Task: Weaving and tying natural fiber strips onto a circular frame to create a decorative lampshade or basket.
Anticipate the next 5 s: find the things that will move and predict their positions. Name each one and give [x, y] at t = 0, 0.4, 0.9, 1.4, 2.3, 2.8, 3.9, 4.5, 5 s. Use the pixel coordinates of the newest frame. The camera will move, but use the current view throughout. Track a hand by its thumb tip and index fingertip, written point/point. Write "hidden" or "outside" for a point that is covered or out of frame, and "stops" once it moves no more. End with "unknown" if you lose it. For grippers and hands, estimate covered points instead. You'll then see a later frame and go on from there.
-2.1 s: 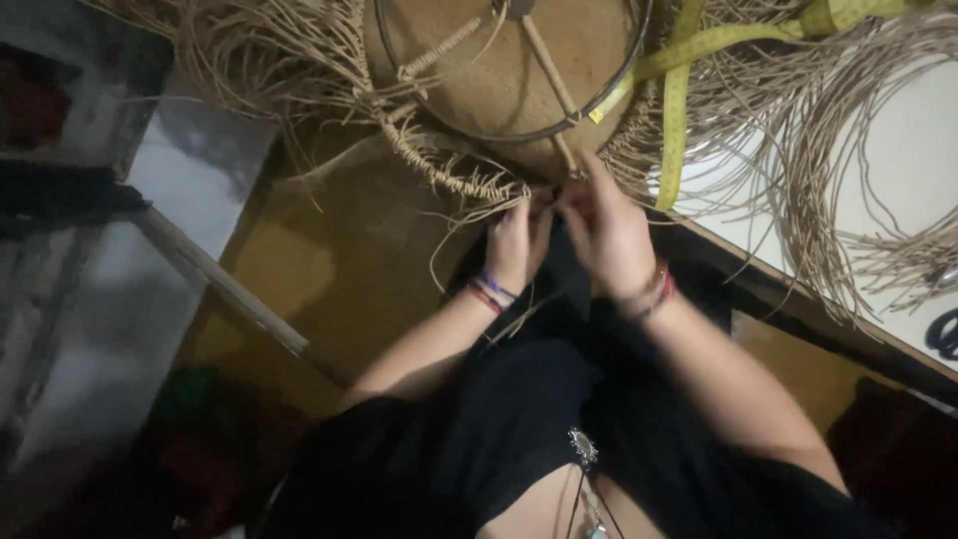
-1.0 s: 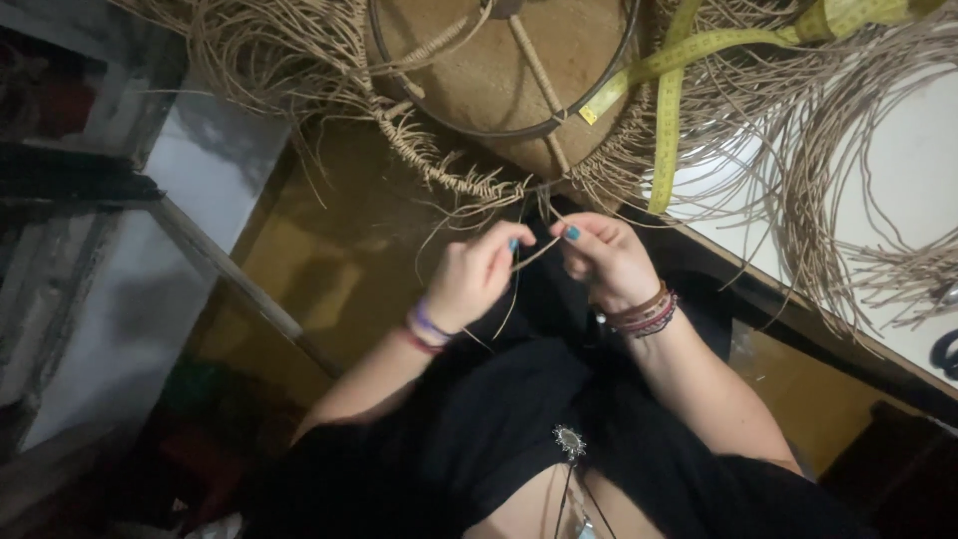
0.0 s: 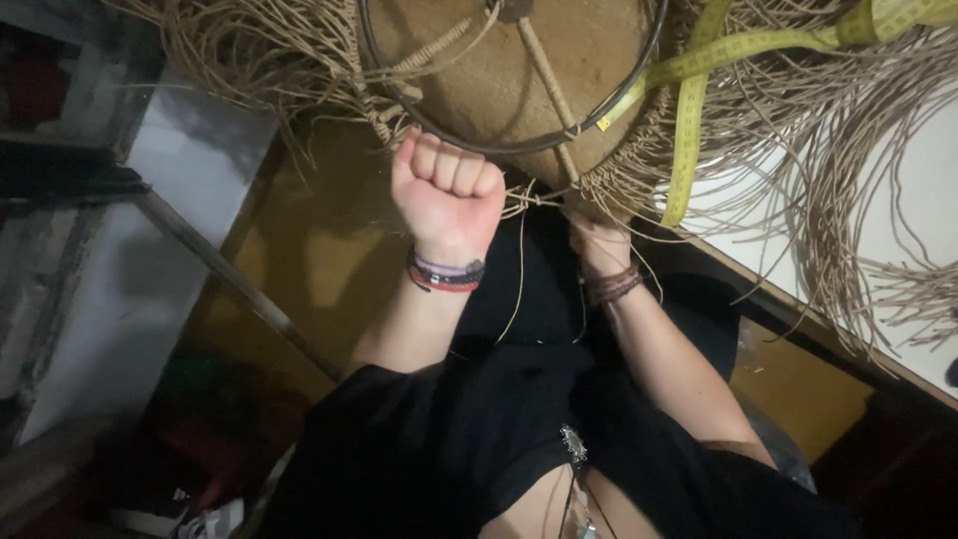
tan fiber strand: [527, 202] [535, 228] [539, 279] [539, 279] hidden hidden hidden hidden hidden
tan fiber strand: hidden hidden hidden hidden outside [790, 367] [744, 354] [685, 299] [661, 312]
left hand: [413, 130]/[422, 177] [531, 269]/[520, 301] [486, 267]/[486, 260] [709, 367]/[716, 373] [825, 241]/[841, 232] [800, 177]/[805, 208] [762, 319]/[785, 312] [664, 172]/[686, 166] [601, 234]/[620, 266]
right hand: [563, 211]/[573, 224] [545, 217]/[540, 217] [604, 322]/[585, 317] [891, 248]/[889, 213] outside [950, 353]/[898, 330] [755, 384]/[726, 370] [700, 379]/[672, 365] [692, 364]/[683, 369]

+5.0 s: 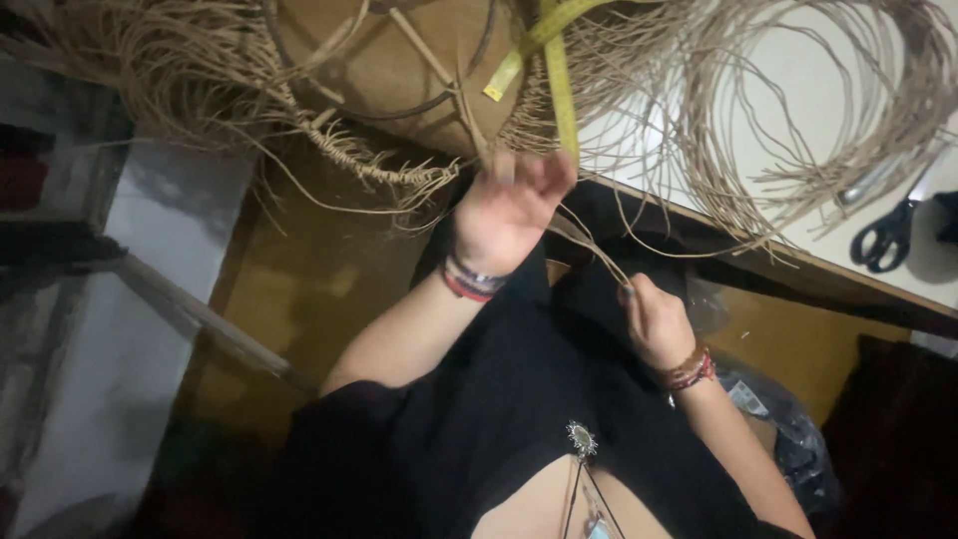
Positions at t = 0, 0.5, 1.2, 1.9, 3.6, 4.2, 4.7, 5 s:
tan fiber strand: [576, 237] [473, 166] [488, 194] [493, 190] [472, 172] [493, 224] [465, 168] [468, 161]
left hand: [493, 163]/[512, 184] [494, 199]/[465, 152] [486, 233]/[483, 233] [488, 147]/[476, 135] [359, 101]/[374, 143] [486, 223]/[484, 236] [452, 191]/[461, 183] [471, 171]/[465, 161]
right hand: [628, 291]/[624, 300] [503, 171]/[482, 146] [499, 217]/[485, 205] [514, 192]/[506, 188] [521, 200]/[526, 209] [501, 234]/[492, 227] [496, 162]/[486, 150] [479, 155]/[479, 148]

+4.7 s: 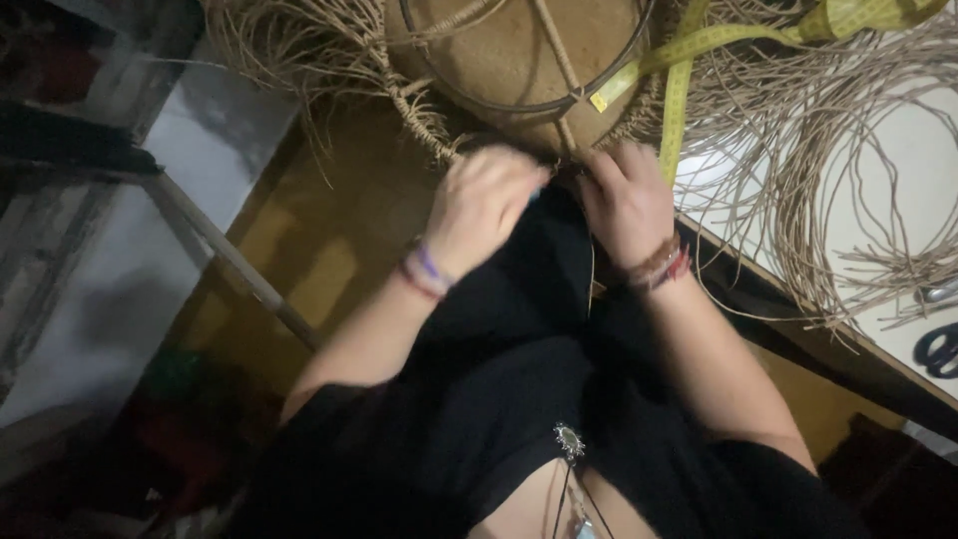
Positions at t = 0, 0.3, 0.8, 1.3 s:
tan fiber strand: [552, 177] [554, 169] [519, 181] [511, 187]
left hand: [535, 197]/[545, 192] [555, 179]/[552, 168] [511, 201]/[502, 178] [495, 208]/[492, 213]
right hand: [584, 177]/[579, 163] [567, 165]/[570, 158] [540, 182]/[543, 171] [525, 172]/[530, 172]

